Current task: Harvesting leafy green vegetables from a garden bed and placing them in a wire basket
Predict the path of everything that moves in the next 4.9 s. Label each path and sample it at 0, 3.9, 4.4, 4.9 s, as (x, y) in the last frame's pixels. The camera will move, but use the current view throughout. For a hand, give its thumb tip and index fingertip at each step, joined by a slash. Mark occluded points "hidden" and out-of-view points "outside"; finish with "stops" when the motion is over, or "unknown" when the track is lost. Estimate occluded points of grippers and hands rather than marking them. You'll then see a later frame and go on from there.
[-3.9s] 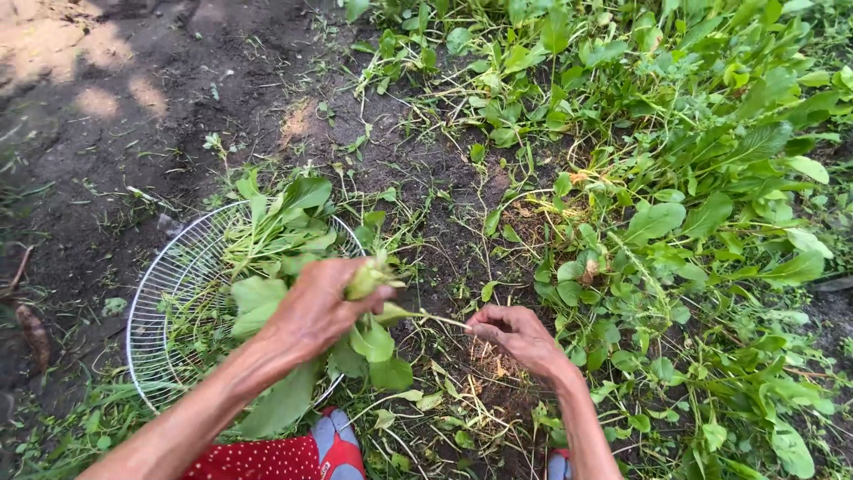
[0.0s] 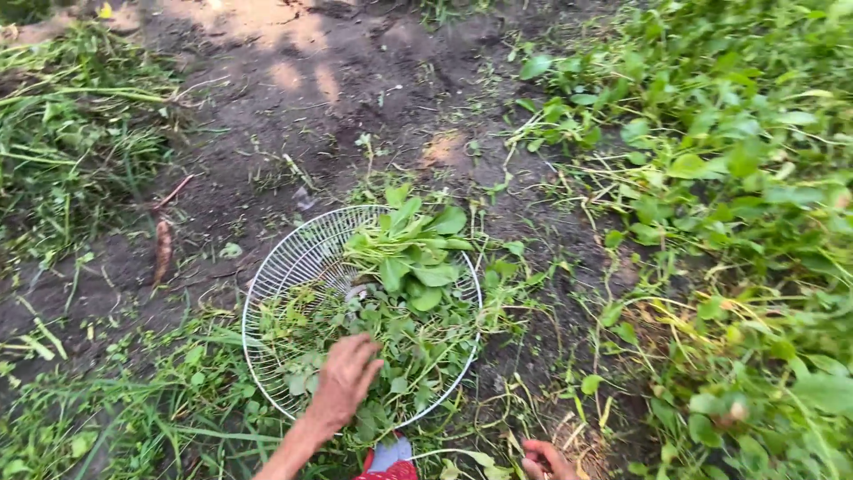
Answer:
small long-stemmed leafy plant: (498, 296) (504, 298) (558, 305) (613, 405)
right hand: (527, 461)/(524, 443) (477, 335)/(473, 324) (531, 337)/(522, 336) (593, 443)/(587, 452)

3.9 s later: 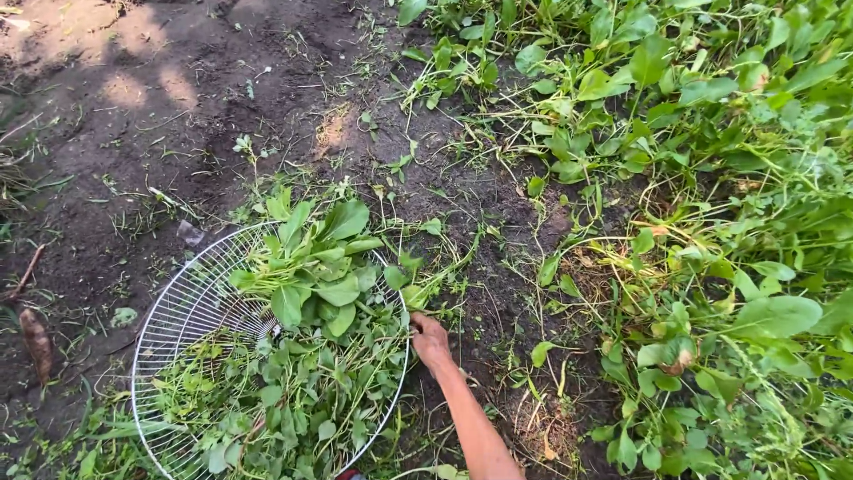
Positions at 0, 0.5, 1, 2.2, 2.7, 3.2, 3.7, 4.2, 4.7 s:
small long-stemmed leafy plant: (421, 291) (461, 299) (538, 400) (628, 471) outside outside outside outside outside
right hand: (410, 333)/(405, 322) (455, 329)/(445, 331) (538, 429)/(538, 435) (605, 440)/(602, 429) outside/(560, 414) (577, 461)/(546, 437) outside (549, 468)/(541, 434) outside

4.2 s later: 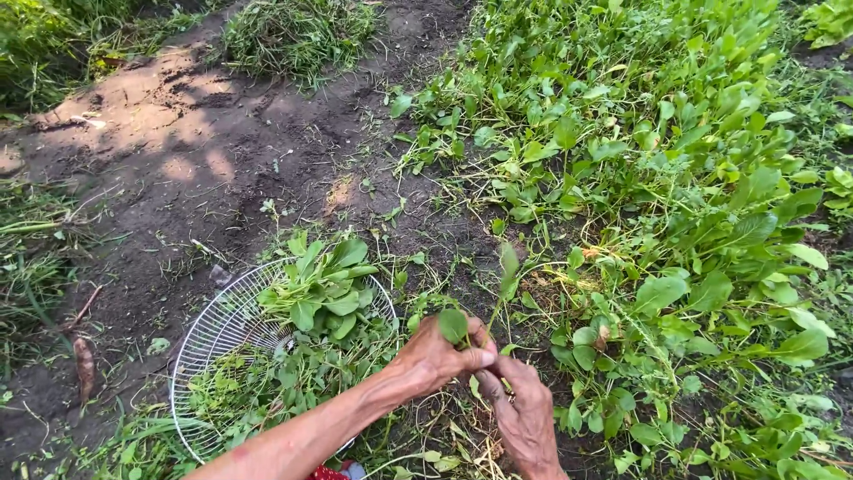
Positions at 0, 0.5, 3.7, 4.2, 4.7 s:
small long-stemmed leafy plant: (480, 324) (473, 384) (308, 280) (302, 270) hidden
left hand: (495, 358)/(488, 358) (467, 388)/(470, 392) (277, 289)/(289, 291) (271, 257)/(275, 256) (280, 250)/(288, 252)
right hand: (485, 379)/(483, 364) (492, 403)/(485, 393) unknown

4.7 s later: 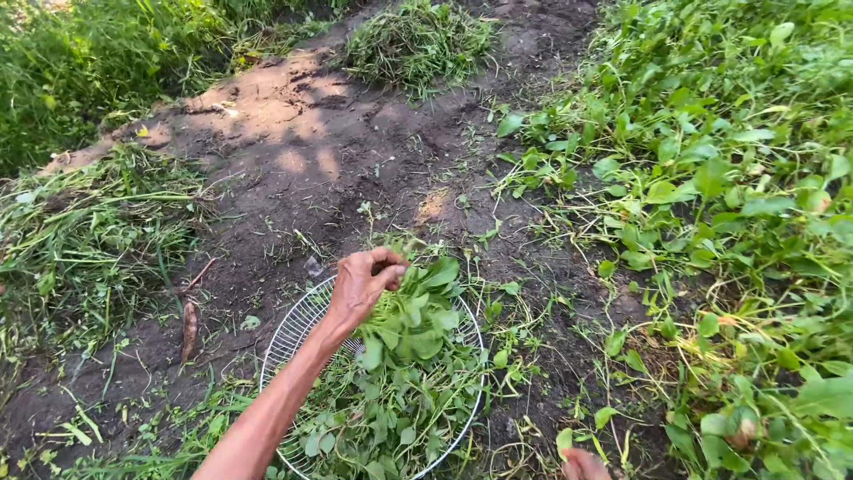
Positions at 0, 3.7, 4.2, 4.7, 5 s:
small green sprig: hidden (344, 332) (318, 286) hidden hidden
left hand: (400, 267)/(406, 270) (342, 329)/(340, 332) (316, 292)/(312, 292) (356, 318)/(346, 306) (422, 404)/(445, 370)

